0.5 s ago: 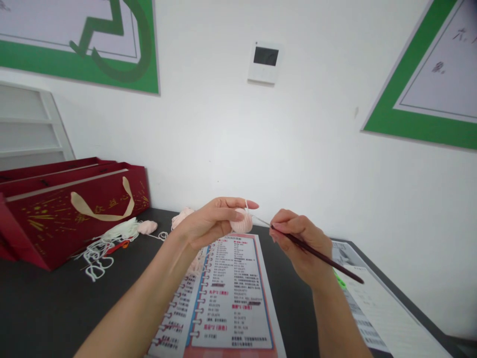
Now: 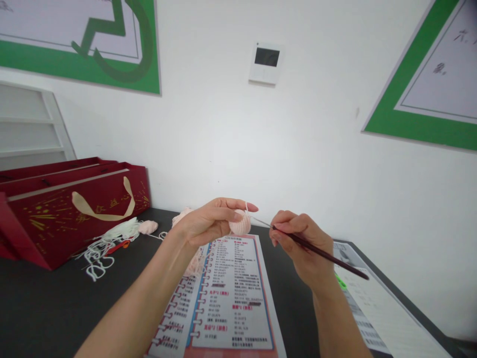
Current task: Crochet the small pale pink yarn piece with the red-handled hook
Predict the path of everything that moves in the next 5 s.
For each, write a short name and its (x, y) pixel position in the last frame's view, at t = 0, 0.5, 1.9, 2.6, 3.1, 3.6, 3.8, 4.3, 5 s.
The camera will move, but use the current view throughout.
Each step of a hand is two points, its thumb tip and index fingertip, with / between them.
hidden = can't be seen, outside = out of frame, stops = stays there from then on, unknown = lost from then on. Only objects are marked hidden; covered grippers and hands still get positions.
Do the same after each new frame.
red-handled crochet hook: (312, 248) (304, 225) (306, 265) (302, 260) (286, 253) (309, 246) (308, 237) (302, 268) (268, 256)
small pale pink crochet piece: (240, 223) (249, 217) (251, 213) (256, 217) (256, 218) (244, 209) (243, 209) (242, 210) (254, 215)
left hand: (245, 218)/(256, 210) (260, 218)/(263, 204) (258, 214)/(262, 208) (259, 219)/(267, 217) (267, 215)/(268, 206) (257, 208)/(257, 195) (255, 208)/(258, 196) (254, 211)/(257, 197) (265, 214)/(265, 199)
right hand: (273, 234)/(280, 236) (279, 214)/(287, 224) (271, 230)/(276, 239) (266, 228)/(267, 233) (262, 228)/(259, 234) (274, 219)/(276, 229) (274, 219)/(276, 229) (269, 237)/(271, 247) (257, 229)/(255, 233)

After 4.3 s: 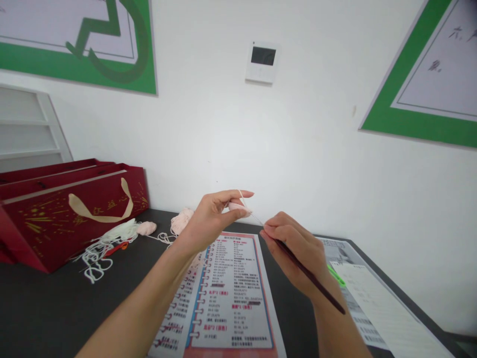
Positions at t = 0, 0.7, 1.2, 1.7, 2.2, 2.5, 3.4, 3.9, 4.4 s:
red-handled crochet hook: (300, 266) (266, 254) (300, 243) (307, 237) (288, 220) (291, 221) (295, 222) (315, 235) (312, 242)
small pale pink crochet piece: (239, 209) (252, 213) (242, 216) (238, 223) (247, 217) (254, 218) (255, 222) (250, 216) (250, 212)
left hand: (252, 210)/(255, 195) (263, 213)/(263, 197) (248, 209)/(254, 198) (242, 218)/(254, 210) (257, 218)/(260, 201) (262, 219)/(265, 203) (263, 221)/(265, 204) (261, 214)/(262, 201) (259, 211)/(260, 196)
right hand: (267, 235)/(268, 245) (255, 228)/(253, 232) (267, 226)/(273, 227) (274, 230)/(282, 232) (269, 211)/(276, 220) (271, 209)/(269, 214) (272, 214)/(274, 222) (278, 220)/(283, 229) (275, 221)/(278, 229)

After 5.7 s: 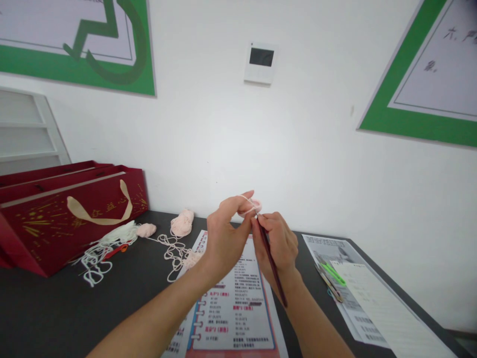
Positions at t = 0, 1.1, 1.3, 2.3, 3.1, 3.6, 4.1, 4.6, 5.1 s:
red-handled crochet hook: (271, 259) (293, 255) (305, 253) (292, 270) (308, 234) (291, 221) (290, 220) (309, 233) (298, 223)
small pale pink crochet piece: (252, 210) (244, 207) (245, 212) (238, 217) (245, 219) (252, 218) (251, 221) (242, 233) (254, 221)
left hand: (253, 210)/(257, 207) (250, 206)/(254, 195) (252, 210)/(254, 210) (247, 215)/(251, 199) (252, 216)/(256, 202) (262, 213)/(262, 198) (256, 217)/(263, 195) (243, 228)/(261, 210) (265, 221)/(262, 193)
right hand: (256, 223)/(254, 229) (265, 226)/(264, 233) (268, 228)/(270, 237) (262, 240)/(256, 251) (274, 223)/(283, 231) (271, 209)/(280, 222) (274, 211)/(284, 222) (277, 229)/(286, 230) (275, 212)/(283, 225)

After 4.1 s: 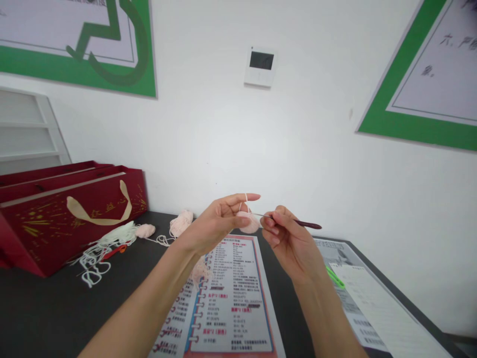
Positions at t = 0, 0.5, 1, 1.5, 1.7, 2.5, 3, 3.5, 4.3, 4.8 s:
red-handled crochet hook: (288, 221) (306, 234) (295, 224) (267, 257) (276, 262) (300, 228) (306, 237) (289, 222) (294, 223) (289, 222)
small pale pink crochet piece: (249, 222) (240, 234) (252, 222) (251, 220) (251, 222) (244, 230) (240, 228) (252, 222) (261, 225) (259, 221)
left hand: (254, 218)/(261, 196) (241, 229)/(259, 211) (263, 222)/(261, 194) (262, 219)/(258, 191) (260, 217)/(261, 196) (247, 225)/(261, 208) (243, 223)/(257, 207) (262, 220)/(262, 200) (264, 224)/(264, 201) (263, 218)/(261, 198)
right hand: (272, 212)/(282, 223) (275, 230)/(284, 231) (272, 213)/(280, 226) (255, 228)/(254, 234) (255, 232)/(255, 235) (275, 221)/(284, 228) (273, 227)/(279, 232) (267, 212)/(270, 220) (275, 214)/(273, 219) (272, 213)/(271, 217)

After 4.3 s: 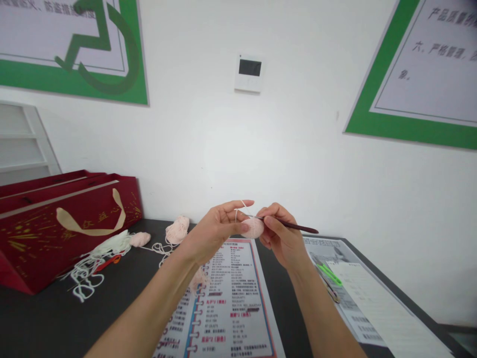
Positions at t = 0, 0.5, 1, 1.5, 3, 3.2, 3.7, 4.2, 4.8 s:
red-handled crochet hook: (283, 224) (278, 223) (294, 229) (300, 239) (293, 235) (278, 252) (274, 249) (277, 252) (288, 243)
small pale pink crochet piece: (252, 228) (250, 223) (245, 224) (242, 220) (239, 210) (237, 209) (242, 224) (234, 215) (231, 214)
left hand: (254, 227)/(255, 203) (253, 221)/(252, 201) (254, 221)/(253, 203) (249, 218)/(250, 200) (244, 211)/(246, 197) (242, 210)/(247, 205) (252, 223)/(251, 198) (245, 209)/(240, 191) (239, 211)/(242, 203)
right hand: (265, 216)/(264, 221) (262, 215)/(261, 219) (266, 221)/(271, 227) (266, 222)/(272, 233) (260, 220)/(263, 228) (252, 231)/(253, 236) (251, 229)/(249, 231) (253, 226)/(252, 232) (257, 227)/(258, 233)

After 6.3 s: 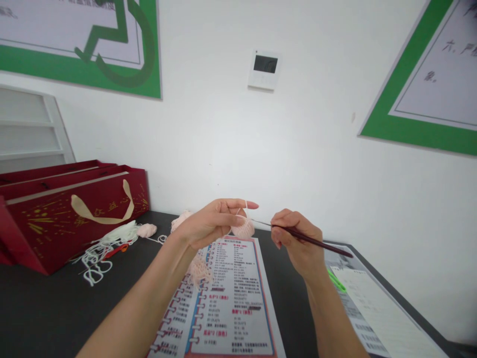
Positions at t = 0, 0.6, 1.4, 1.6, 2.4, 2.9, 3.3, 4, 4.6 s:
red-handled crochet hook: (303, 237) (297, 226) (300, 249) (291, 256) (299, 243) (300, 251) (291, 232) (305, 239) (308, 240)
small pale pink crochet piece: (243, 228) (246, 220) (245, 213) (248, 211) (246, 213) (245, 215) (252, 221) (247, 225) (243, 234)
left hand: (248, 221)/(259, 207) (255, 219)/(256, 203) (252, 211)/(256, 199) (254, 212)/(257, 198) (255, 209)/(255, 194) (252, 213)/(256, 215) (263, 219)/(263, 198) (254, 219)/(260, 202) (249, 228)/(260, 216)
right hand: (272, 229)/(275, 230) (273, 217)/(276, 227) (268, 223)/(270, 232) (263, 224)/(265, 232) (269, 220)/(268, 228) (268, 230)/(270, 238) (265, 218)/(268, 228) (273, 226)/(275, 229) (276, 235)/(279, 237)

